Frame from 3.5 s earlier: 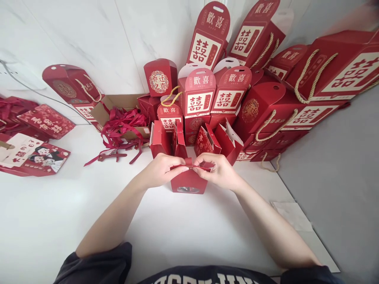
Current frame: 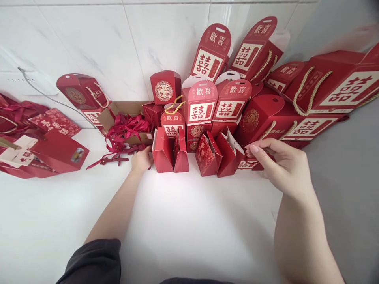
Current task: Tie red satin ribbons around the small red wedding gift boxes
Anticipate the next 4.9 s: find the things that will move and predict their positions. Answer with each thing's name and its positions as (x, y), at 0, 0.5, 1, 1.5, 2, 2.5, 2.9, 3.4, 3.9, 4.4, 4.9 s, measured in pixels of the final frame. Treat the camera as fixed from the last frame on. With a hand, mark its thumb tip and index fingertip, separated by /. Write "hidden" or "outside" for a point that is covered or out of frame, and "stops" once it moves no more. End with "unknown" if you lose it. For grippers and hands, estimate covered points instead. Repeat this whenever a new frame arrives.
red satin ribbon: (139, 161) (139, 161) (139, 161) (124, 152) (96, 143) (114, 135) hidden hidden hidden hidden hidden
right hand: (252, 149)/(249, 150) (247, 151)/(245, 152) (241, 152)/(239, 153) (241, 153)/(240, 153) (240, 154)/(238, 154) (240, 154)/(238, 155) (236, 154)/(234, 154) (235, 155)/(233, 155) (233, 157)/(232, 156) (231, 158)/(230, 157) (230, 158)/(229, 158)

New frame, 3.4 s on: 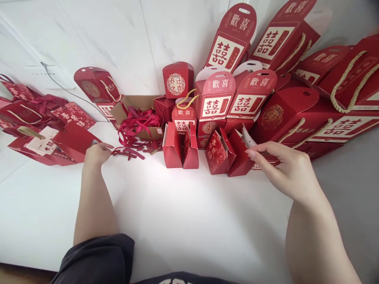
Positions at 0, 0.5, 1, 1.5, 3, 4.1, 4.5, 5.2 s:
dark red handle strap: hidden hidden hidden hidden hidden hidden (202, 150) (249, 205)
left hand: (112, 153)/(115, 148) (123, 157)/(127, 154) (132, 149)/(131, 146) (145, 152)/(144, 151) (147, 153)/(145, 151) (102, 137)/(102, 134) (183, 159)/(195, 151) (203, 180)/(209, 186)
right hand: (253, 154)/(250, 154) (250, 155)/(249, 155) (247, 156)/(245, 156) (247, 156)/(244, 156) (245, 158)/(242, 157) (242, 159)/(240, 160) (214, 172)/(207, 171) (217, 184)/(215, 185)

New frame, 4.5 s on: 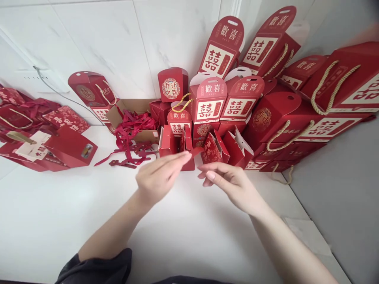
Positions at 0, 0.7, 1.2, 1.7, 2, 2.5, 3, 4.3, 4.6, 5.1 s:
red floral gift box: (187, 145) (187, 145) (187, 145) (187, 145) (187, 145) (187, 145) (189, 148) (207, 211) (203, 196) (195, 189)
dark red handle strap: (197, 152) (242, 203) (194, 194) (201, 175) (200, 179) (213, 203) (261, 181) (263, 273) (277, 266) (211, 204)
left hand: (178, 161)/(190, 154) (198, 181)/(204, 187) (196, 178)/(198, 180) (194, 181)/(193, 190) (196, 182)/(195, 191) (199, 176)/(205, 189) (190, 158)/(187, 155) (193, 206)/(193, 210) (189, 197)/(201, 197) (189, 182)/(196, 174)
right hand: (208, 173)/(202, 172) (212, 185)/(209, 185) (203, 185)/(204, 181) (206, 178)/(206, 186) (208, 181)/(208, 191) (211, 184)/(197, 177) (223, 172)/(218, 166) (244, 261)/(242, 269) (246, 249)/(243, 258) (212, 201)/(210, 207)

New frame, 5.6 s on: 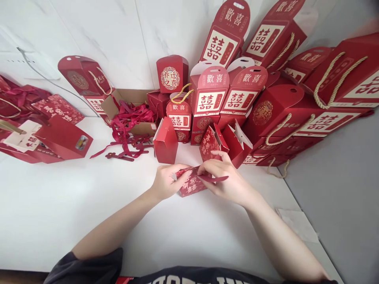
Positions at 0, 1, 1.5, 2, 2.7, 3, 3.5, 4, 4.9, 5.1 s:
red floral gift box: (192, 182) (194, 185) (192, 186) (192, 187) (191, 185) (191, 186) (191, 188) (193, 192) (198, 193) (198, 194)
dark red handle strap: (212, 179) (213, 184) (197, 205) (187, 202) (196, 201) (193, 199) (200, 178) (180, 175) (198, 176) (197, 177)
left hand: (188, 173)/(193, 171) (191, 180)/(197, 178) (191, 179)/(195, 179) (189, 178)/(195, 177) (191, 177)/(196, 176) (190, 178)/(195, 177) (195, 181)/(193, 179) (197, 190)/(193, 188) (198, 190)/(191, 185) (197, 190)/(190, 184)
right hand: (206, 177)/(201, 178) (209, 178)/(203, 182) (202, 180)/(197, 181) (201, 180)/(198, 186) (203, 178)/(201, 182) (203, 178)/(199, 181) (200, 178)/(198, 180) (197, 195)/(179, 184) (204, 172)/(198, 178) (204, 173)/(199, 179)

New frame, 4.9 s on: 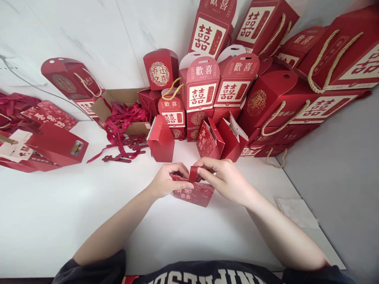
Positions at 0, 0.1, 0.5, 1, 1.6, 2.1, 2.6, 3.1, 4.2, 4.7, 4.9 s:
red floral gift box: (193, 191) (193, 192) (193, 193) (192, 192) (191, 192) (192, 193) (192, 193) (193, 188) (194, 174) stops
dark red handle strap: (193, 174) (192, 174) (191, 177) (190, 176) (187, 177) (189, 179) (188, 181) (190, 172) (196, 155) stops
left hand: (194, 187)/(187, 182) (194, 188)/(187, 182) (194, 189)/(187, 184) (192, 189)/(186, 183) (191, 189)/(186, 183) (190, 189)/(186, 183) (191, 190)/(184, 184) (192, 178)/(178, 157) (194, 164)/(196, 164) (192, 164)/(192, 167) (192, 163)/(196, 163)
right hand: (198, 170)/(194, 175) (198, 170)/(194, 177) (197, 175)/(193, 180) (196, 174)/(192, 178) (194, 176)/(190, 181) (200, 177)/(191, 181) (196, 186)/(192, 182) (198, 173)/(197, 177) (199, 159)/(201, 161) (196, 167)/(201, 160) (198, 165)/(200, 161)

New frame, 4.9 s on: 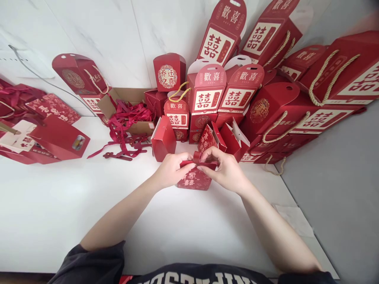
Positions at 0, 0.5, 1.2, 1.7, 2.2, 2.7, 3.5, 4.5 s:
red floral gift box: (195, 176) (196, 176) (195, 176) (195, 174) (194, 175) (195, 175) (193, 176) (70, 140)
left hand: (194, 164)/(198, 165) (198, 164)/(199, 163) (199, 164)/(199, 161) (197, 163)/(195, 164) (194, 164)/(193, 167) (198, 164)/(200, 160) (190, 187)/(190, 174) (78, 144)/(56, 151)
right hand: (201, 166)/(203, 162) (204, 165)/(204, 161) (198, 164)/(196, 162) (200, 161)/(200, 156) (200, 164)/(201, 166) (206, 161)/(192, 160) (225, 160)/(213, 159) (214, 167)/(205, 167)

